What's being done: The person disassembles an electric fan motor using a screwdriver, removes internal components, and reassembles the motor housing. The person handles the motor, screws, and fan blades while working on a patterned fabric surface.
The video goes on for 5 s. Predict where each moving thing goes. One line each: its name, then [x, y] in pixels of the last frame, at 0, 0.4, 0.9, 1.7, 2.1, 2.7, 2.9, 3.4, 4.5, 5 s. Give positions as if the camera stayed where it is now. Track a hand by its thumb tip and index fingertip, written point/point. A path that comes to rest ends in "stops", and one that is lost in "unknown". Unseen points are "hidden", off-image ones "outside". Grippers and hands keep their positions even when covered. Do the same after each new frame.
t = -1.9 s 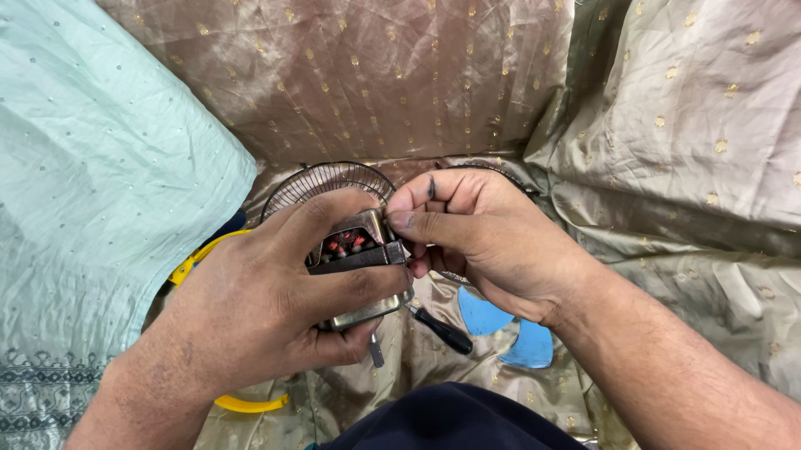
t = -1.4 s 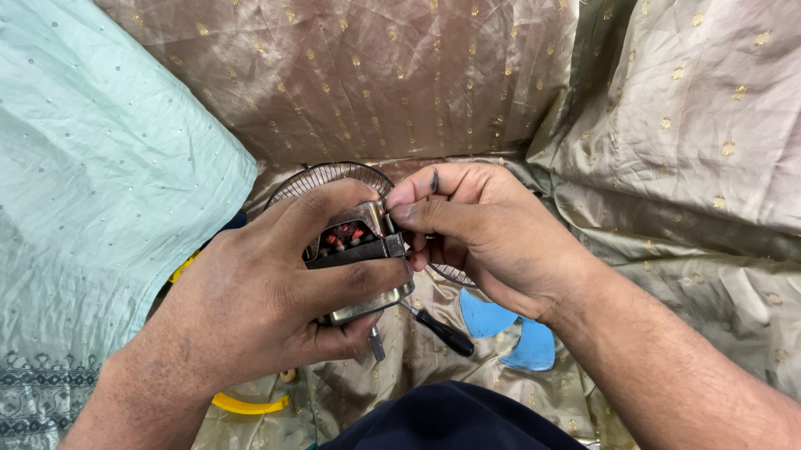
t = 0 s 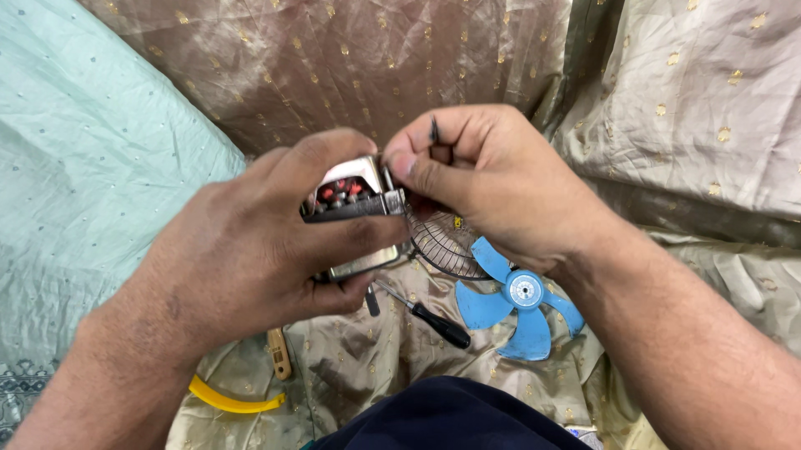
metal fan motor: [355, 215] [348, 174] [361, 221] [367, 238] [365, 236] [362, 233] [365, 239] [363, 238] [345, 348] [354, 319]
left hand: [360, 287]/[399, 230] [358, 267]/[400, 189] [366, 295]/[403, 240] [369, 315]/[401, 259] [370, 318]/[401, 260] [365, 312]/[397, 253] [364, 321]/[405, 261] [369, 317]/[411, 254] [370, 335]/[385, 323] [360, 284]/[383, 291]
right hand: [391, 159]/[382, 171] [389, 116]/[383, 121] [393, 180]/[394, 184] [402, 201]/[399, 207] [398, 198]/[398, 194] [403, 191]/[401, 179] [398, 191]/[400, 190] [399, 193]/[393, 206] [375, 291]/[348, 299] [383, 286]/[357, 295]

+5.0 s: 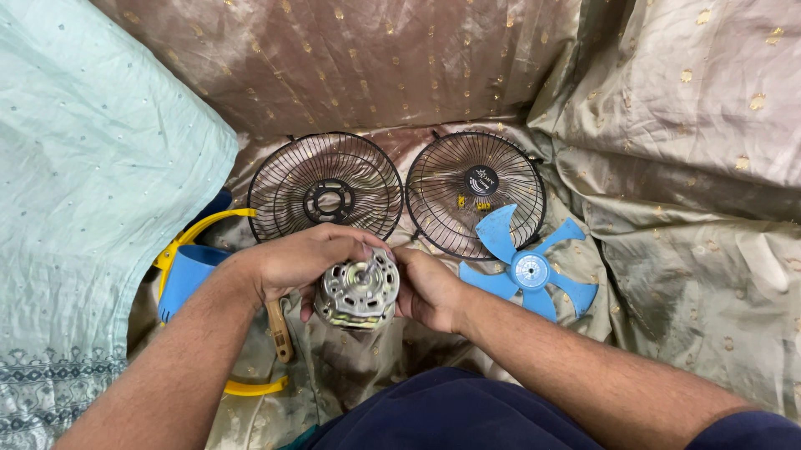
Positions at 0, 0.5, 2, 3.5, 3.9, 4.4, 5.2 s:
metal fan motor: [358, 288] [337, 263] [373, 217] [354, 206] [345, 198] [334, 190] [314, 213]
left hand: [362, 253]/[386, 259] [283, 244]/[318, 223] [324, 190]/[331, 146] [338, 210]/[306, 125] [374, 206]/[343, 125] [357, 195]/[330, 118] [258, 189]/[279, 161]
right hand: [387, 254]/[361, 263] [435, 234]/[423, 232] [440, 129]/[422, 171] [402, 130]/[396, 113] [390, 144]/[378, 131] [368, 136]/[356, 125] [390, 213]/[381, 193]

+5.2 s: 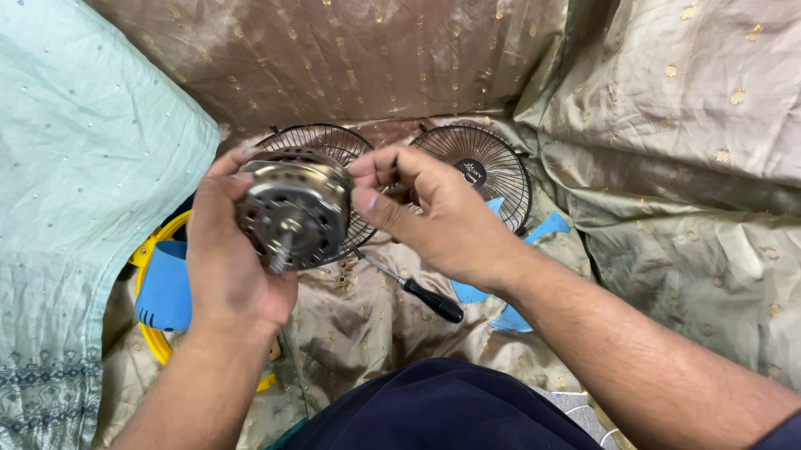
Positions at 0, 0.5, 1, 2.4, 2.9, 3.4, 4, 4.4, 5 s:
metal fan motor: [295, 209] [301, 265] [262, 227] [279, 219] stops
black-handled screwdriver: [417, 290] [411, 283] [440, 230] [378, 241] [396, 224] [388, 238] [390, 238] [384, 242] [381, 241]
left hand: [236, 183]/[258, 154] [260, 255]/[297, 234] [206, 215]/[247, 188] [257, 201]/[237, 198] [288, 198]/[249, 190] [292, 200]/[248, 189] [299, 201]/[251, 192] stops
right hand: [375, 208]/[366, 188] [430, 320]/[430, 282] [453, 256]/[456, 240] [395, 255]/[407, 206] [425, 233]/[440, 196] [416, 258]/[431, 216] [419, 260]/[436, 216] [413, 264]/[427, 223] [404, 271]/[427, 229]

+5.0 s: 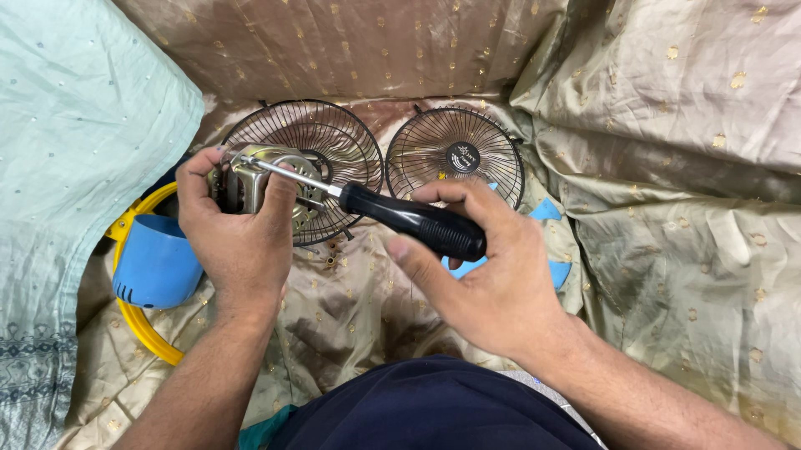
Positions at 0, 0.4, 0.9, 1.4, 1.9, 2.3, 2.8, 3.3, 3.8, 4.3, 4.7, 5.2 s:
metal fan motor: [269, 188] [251, 168] [261, 162] [341, 268] [346, 278] [349, 293] [354, 289] [349, 284] [353, 283] stops
black-handled screwdriver: [373, 206] [365, 213] [375, 236] [422, 289] [420, 292] [422, 295] [422, 294] [418, 290] [418, 294] [422, 292] stops
left hand: [288, 166]/[235, 155] [287, 160]/[213, 147] [309, 164]/[234, 138] [364, 274]/[327, 243] [360, 286]/[332, 258] [344, 261]/[340, 264] [346, 256]/[339, 261] [343, 247]/[342, 255] [348, 250]/[346, 254] stops
right hand: [395, 244]/[419, 203] [416, 257]/[428, 253] [417, 264]/[414, 290] [441, 306]/[450, 309] [440, 311]/[449, 316] [439, 312]/[452, 314] [438, 310]/[450, 310] [431, 318]/[444, 294] [427, 320]/[442, 302] [430, 316]/[441, 303] [428, 304]/[443, 292] [429, 307]/[445, 297]

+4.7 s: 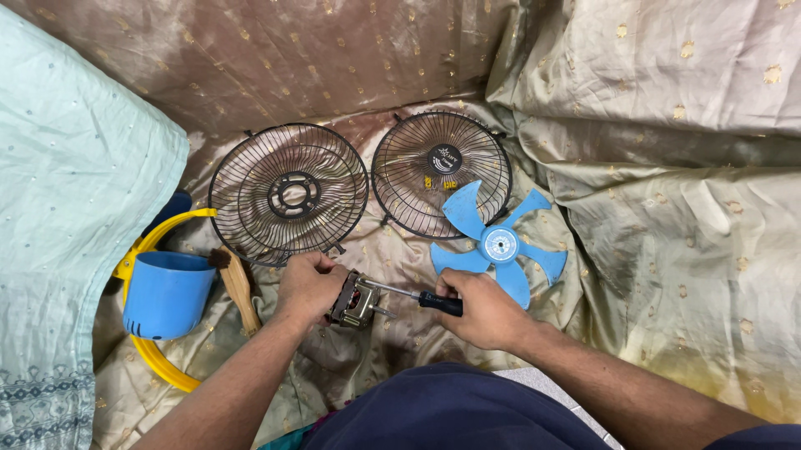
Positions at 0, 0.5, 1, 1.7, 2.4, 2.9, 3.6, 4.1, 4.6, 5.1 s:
metal fan motor: [354, 301] [356, 298] [353, 297] [337, 285] [296, 198] [301, 199] [300, 201] [298, 203] [302, 206] [301, 213]
black-handled screwdriver: [422, 297] [422, 297] [423, 298] [409, 293] [404, 240] [412, 243] [413, 243] [417, 244] [417, 241] [415, 237]
left hand: [344, 268]/[342, 275] [341, 269]/[345, 277] [369, 285]/[337, 274] [358, 291]/[321, 260] [330, 213]/[264, 169] [336, 216]/[273, 169] [336, 217]/[272, 171] [333, 217]/[277, 181] [335, 222]/[279, 175] [335, 223]/[277, 173]
right hand: [427, 312]/[441, 298] [429, 315]/[445, 302] [430, 315]/[440, 309] [423, 306]/[426, 304] [422, 289]/[440, 257] [429, 292]/[450, 270] [437, 267]/[444, 292] [433, 276]/[448, 271] [436, 259]/[447, 284] [438, 255]/[431, 253]

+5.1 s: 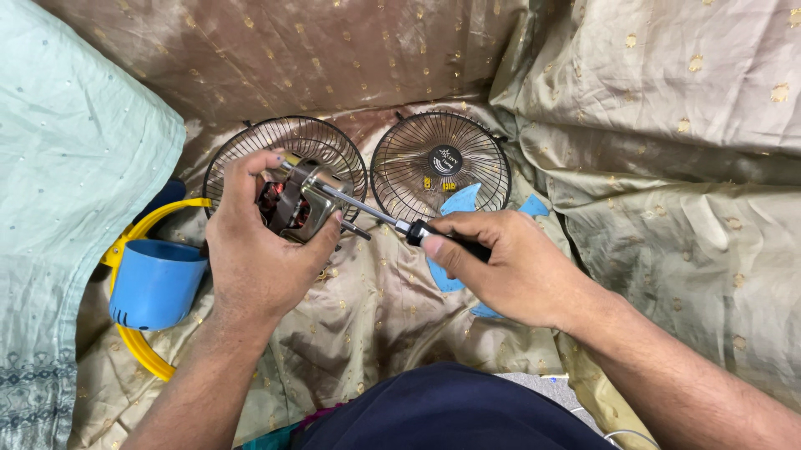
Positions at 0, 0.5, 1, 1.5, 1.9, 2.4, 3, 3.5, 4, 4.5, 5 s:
metal fan motor: [300, 199] [297, 198] [298, 202] [293, 206] [288, 200] [278, 195] [280, 199] [297, 210] [293, 214] [290, 219] [278, 225]
black-handled screwdriver: [409, 229] [409, 227] [406, 233] [400, 236] [398, 237] [393, 230] [394, 231] [406, 239] [407, 237] [405, 239] [392, 243]
left hand: [333, 211]/[279, 158] [332, 213]/[277, 158] [332, 216]/[275, 171] [330, 218]/[273, 173] [323, 216]/[263, 169] [318, 209]/[253, 165] [319, 211]/[257, 168] [332, 224]/[273, 183] [330, 226]/[270, 186] [327, 232]/[268, 195] [315, 240]/[254, 203]
right hand: [430, 247]/[424, 246] [439, 243]/[441, 260] [428, 248]/[428, 259] [426, 283]/[439, 249] [429, 255]/[417, 246] [419, 276]/[427, 247] [419, 285]/[439, 241] [434, 292]/[449, 255] [440, 280]/[457, 253] [446, 284]/[463, 256] [437, 288]/[453, 257]

